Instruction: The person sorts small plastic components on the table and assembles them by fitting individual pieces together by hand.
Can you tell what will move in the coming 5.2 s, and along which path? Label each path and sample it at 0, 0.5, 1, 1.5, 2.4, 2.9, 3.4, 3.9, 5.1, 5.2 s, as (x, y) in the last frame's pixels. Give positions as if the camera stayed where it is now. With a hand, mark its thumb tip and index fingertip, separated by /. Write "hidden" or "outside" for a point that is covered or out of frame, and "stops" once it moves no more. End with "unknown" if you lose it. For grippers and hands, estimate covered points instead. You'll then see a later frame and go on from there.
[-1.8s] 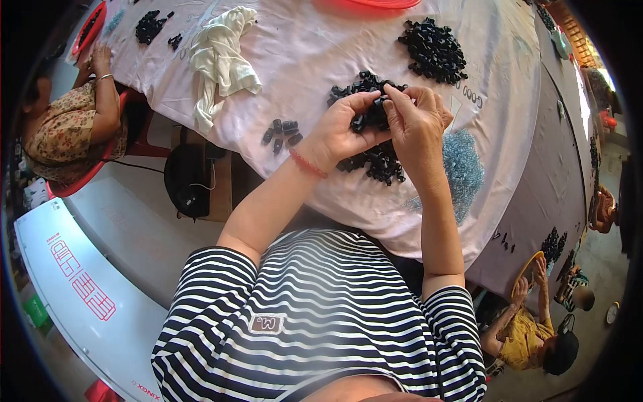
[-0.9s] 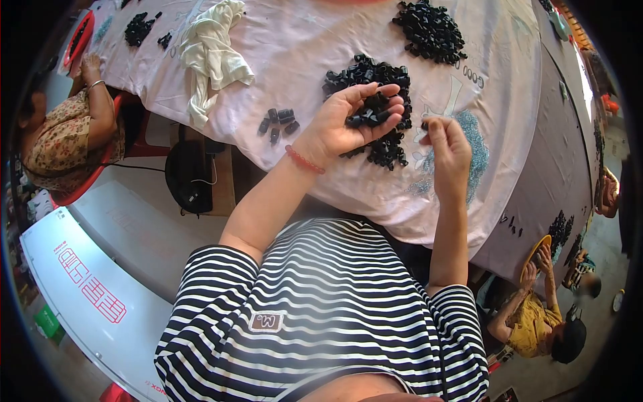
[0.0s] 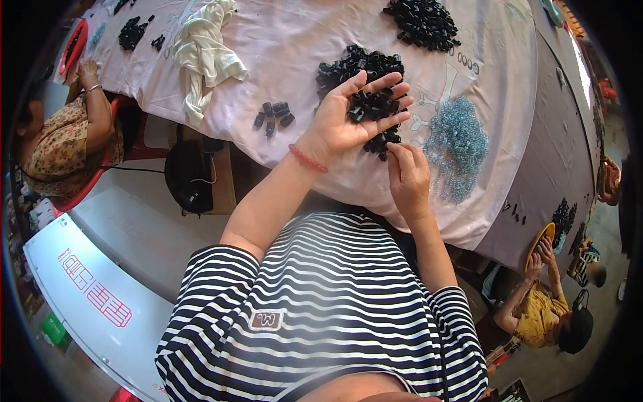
handful of black plastic pieces: (373, 106) (387, 104) (412, 73) (410, 35) (427, 9) hidden hidden hidden hidden hidden
left hand: (362, 73)/(397, 78) (379, 72)/(414, 79) (393, 39)/(437, 52) (392, 5)/(433, 22) outside outside unknown
right hand: (391, 157)/(392, 144) (409, 115)/(413, 91) (440, 73)/(440, 61) (431, 33)/(434, 27) (459, 39)/(456, 28) (453, 66)/(450, 56) (427, 67)/(431, 62) (447, 65)/(448, 54) (412, 85)/(408, 73) (408, 83)/(404, 73)

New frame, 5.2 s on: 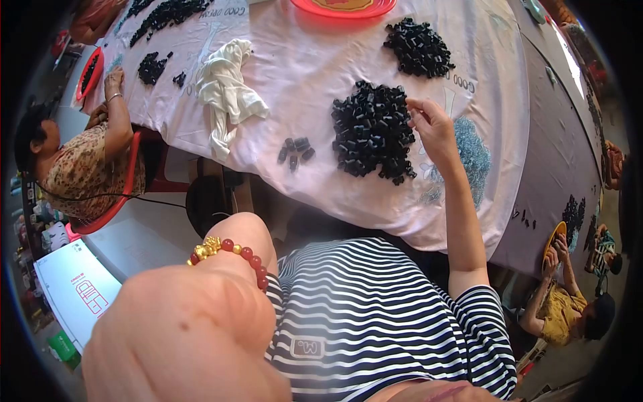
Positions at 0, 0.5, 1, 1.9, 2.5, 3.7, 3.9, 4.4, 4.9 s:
left hand: outside (185, 394)/(196, 385) (188, 389)/(195, 383) (208, 390)/(203, 387) (211, 393)/(197, 388) (387, 91)/(392, 84) (385, 92)/(390, 89) (379, 108)/(388, 100) (377, 160)/(384, 150)
right hand: (412, 111)/(407, 102) (409, 108)/(403, 98) (424, 117)/(417, 103) (424, 113)/(418, 101) (423, 117)/(416, 105) (412, 100)/(398, 89) (409, 112)/(399, 100) (400, 156)/(385, 132) (447, 191)/(441, 174)

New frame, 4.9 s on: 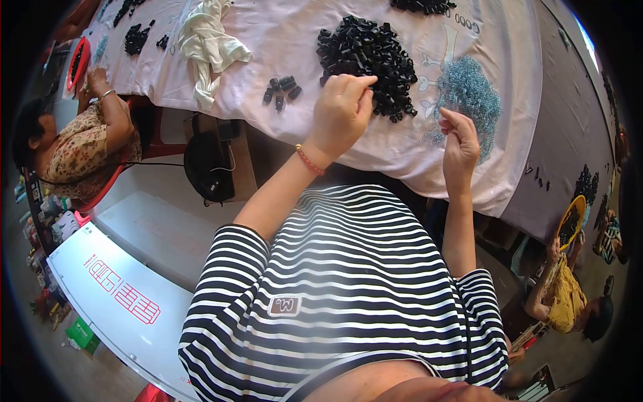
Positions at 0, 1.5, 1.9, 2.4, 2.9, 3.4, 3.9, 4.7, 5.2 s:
left hand: (368, 92)/(375, 81) (404, 118)/(411, 112) (400, 122)/(406, 115) (387, 75)/(388, 71) (409, 100)/(410, 94) (404, 169)/(406, 165) (394, 178)/(398, 174) (397, 176)/(397, 172) (393, 168)/(397, 166)
right hand: (452, 131)/(444, 110) (444, 166)/(435, 148) (441, 169)/(431, 153) (441, 174)/(434, 159) (441, 170)/(436, 157) (436, 167)/(429, 157) (429, 176)/(424, 166) (421, 149)/(418, 143) (442, 138)/(438, 132)

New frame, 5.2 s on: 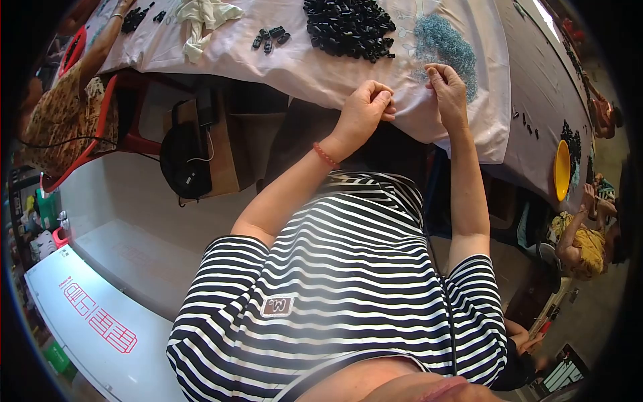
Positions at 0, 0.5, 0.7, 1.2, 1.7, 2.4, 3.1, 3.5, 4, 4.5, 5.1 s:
small black plastic cap: hidden (392, 106) (395, 111) (390, 109) (391, 105) (390, 105) (377, 98) (360, 83) (358, 85) (361, 89) (382, 117)
small bunch of black plastic pieces: hidden hidden hidden hidden hidden hidden hidden (380, 42) (368, 65) stops
left hand: (389, 92)/(392, 95) (388, 106)/(399, 99) (389, 113)/(399, 102) (384, 103)/(389, 99) (384, 103)/(389, 96) (388, 108)/(391, 103) (375, 99)/(376, 96) (358, 84)/(358, 81) (357, 86)/(356, 83) (361, 91)/(361, 88) (379, 119)/(381, 115)
right hand: (429, 68)/(424, 67) (414, 83)/(408, 86) (408, 95)/(406, 97) (408, 100)/(406, 97) (403, 107)/(405, 99) (398, 110)/(398, 102) (389, 41)/(388, 34) (373, 37)/(380, 37) (376, 61)/(377, 55) (395, 67)/(388, 57) (381, 87)/(380, 78)

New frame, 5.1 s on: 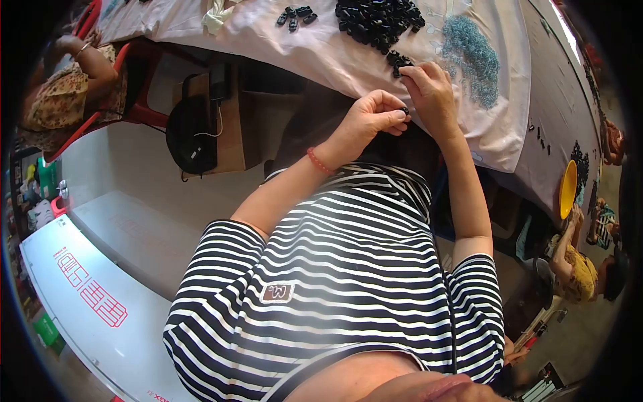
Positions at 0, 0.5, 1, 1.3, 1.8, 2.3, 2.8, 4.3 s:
small black plastic cap: (405, 111) (406, 111) (403, 109) (399, 107) (396, 107) (398, 110) (397, 109) (433, 118)
left hand: (402, 112)/(403, 108) (402, 112)/(405, 109) (398, 109)/(400, 106) (395, 109)/(396, 105) (390, 109)/(393, 106) (393, 112)/(396, 107) (394, 109)/(397, 107) (429, 124)/(433, 115)
right hand: (405, 80)/(405, 71) (400, 84)/(398, 78) (396, 80)/(397, 76) (397, 79)/(397, 74) (392, 76)/(392, 70) (397, 81)/(398, 79) (397, 88)/(396, 83) (445, 118)/(445, 115)

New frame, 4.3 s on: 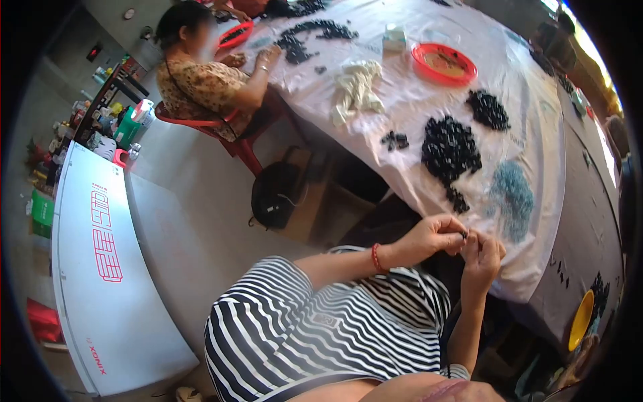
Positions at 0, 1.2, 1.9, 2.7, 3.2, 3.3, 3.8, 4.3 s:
small black plastic cap: (464, 235) (457, 242) (455, 241) (457, 246) stops
left hand: (460, 238)/(465, 234) (456, 245)/(459, 241) (450, 243)/(454, 241) (454, 250)/(459, 244) (453, 251)/(458, 245) (453, 252)/(456, 246) stops
right hand: (472, 236)/(473, 234) (462, 239)/(465, 238) (452, 250)/(457, 235) (462, 246)/(464, 241) (461, 246)/(463, 244) (461, 247)/(463, 245) (458, 249)/(461, 243) (455, 257)/(460, 243)

